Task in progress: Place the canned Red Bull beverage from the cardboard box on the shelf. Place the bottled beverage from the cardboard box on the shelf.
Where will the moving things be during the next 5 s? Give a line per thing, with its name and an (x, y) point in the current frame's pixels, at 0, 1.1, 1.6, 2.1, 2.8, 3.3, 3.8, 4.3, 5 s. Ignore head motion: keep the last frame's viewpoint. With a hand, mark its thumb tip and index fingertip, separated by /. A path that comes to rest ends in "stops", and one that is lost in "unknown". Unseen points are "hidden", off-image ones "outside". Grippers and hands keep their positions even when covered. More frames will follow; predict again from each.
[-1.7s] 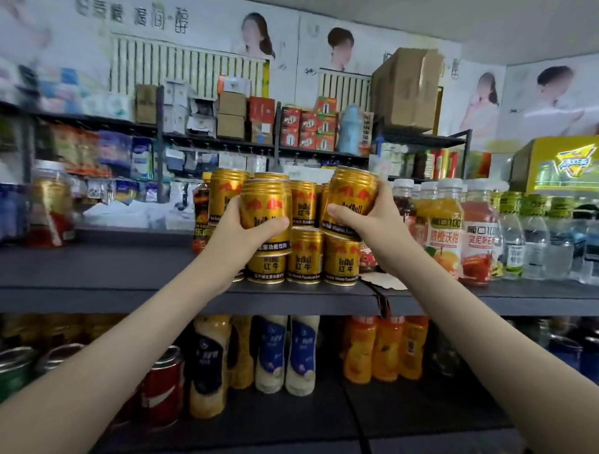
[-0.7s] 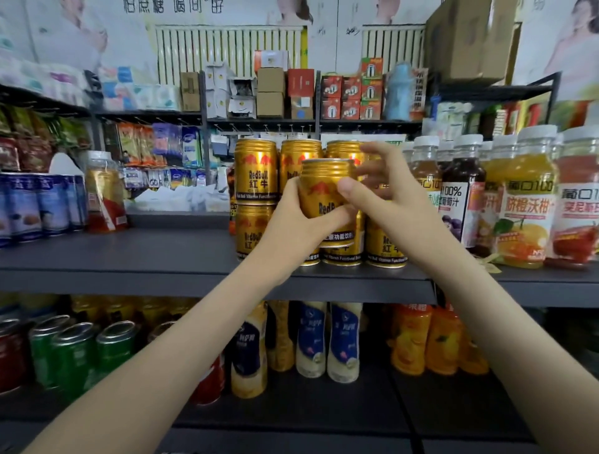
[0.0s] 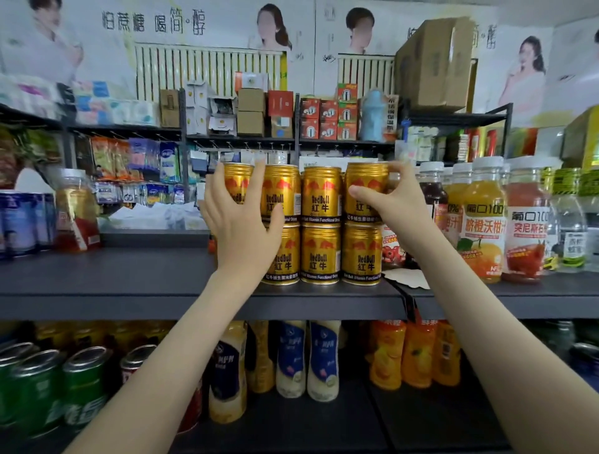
gold Red Bull can: (366, 192) (364, 209) hidden hidden hidden hidden hidden hidden hidden
left hand: (274, 203)/(259, 162) (247, 288)/(237, 257) outside unknown
right hand: (347, 187)/(376, 165) (311, 299)/(313, 271) outside outside outside outside outside outside outside

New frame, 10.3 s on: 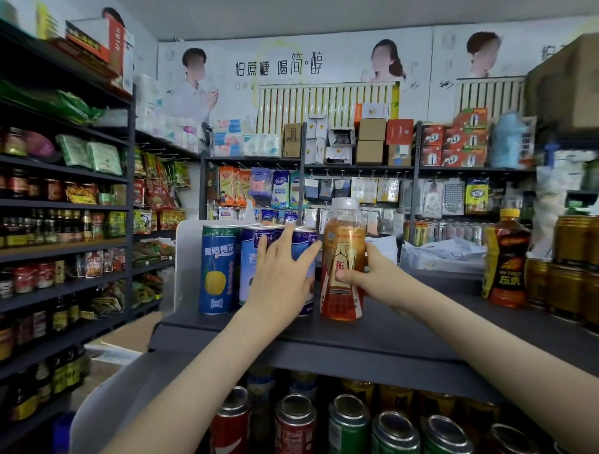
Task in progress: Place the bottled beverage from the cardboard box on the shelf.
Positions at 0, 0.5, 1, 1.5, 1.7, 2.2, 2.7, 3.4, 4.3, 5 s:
left hand: (309, 268)/(317, 227) (308, 271)/(318, 234) (265, 382)/(266, 338) outside unknown
right hand: (334, 273)/(344, 248) (334, 280)/(349, 238) (267, 380)/(257, 328) outside outside unknown

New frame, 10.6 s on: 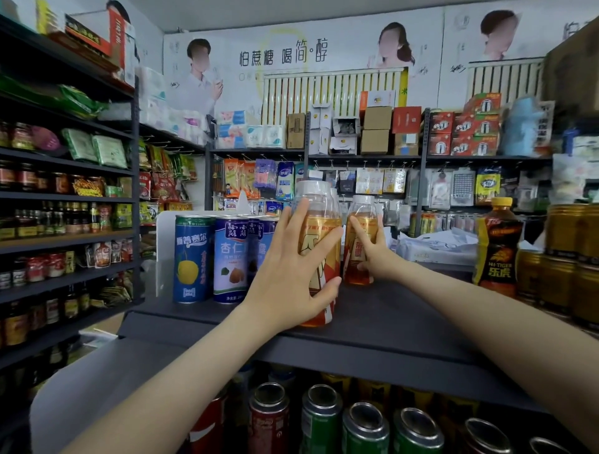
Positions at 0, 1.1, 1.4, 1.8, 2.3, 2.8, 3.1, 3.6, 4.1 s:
left hand: (336, 274)/(338, 227) outside outside unknown
right hand: (366, 266)/(351, 214) outside outside outside outside outside outside outside outside

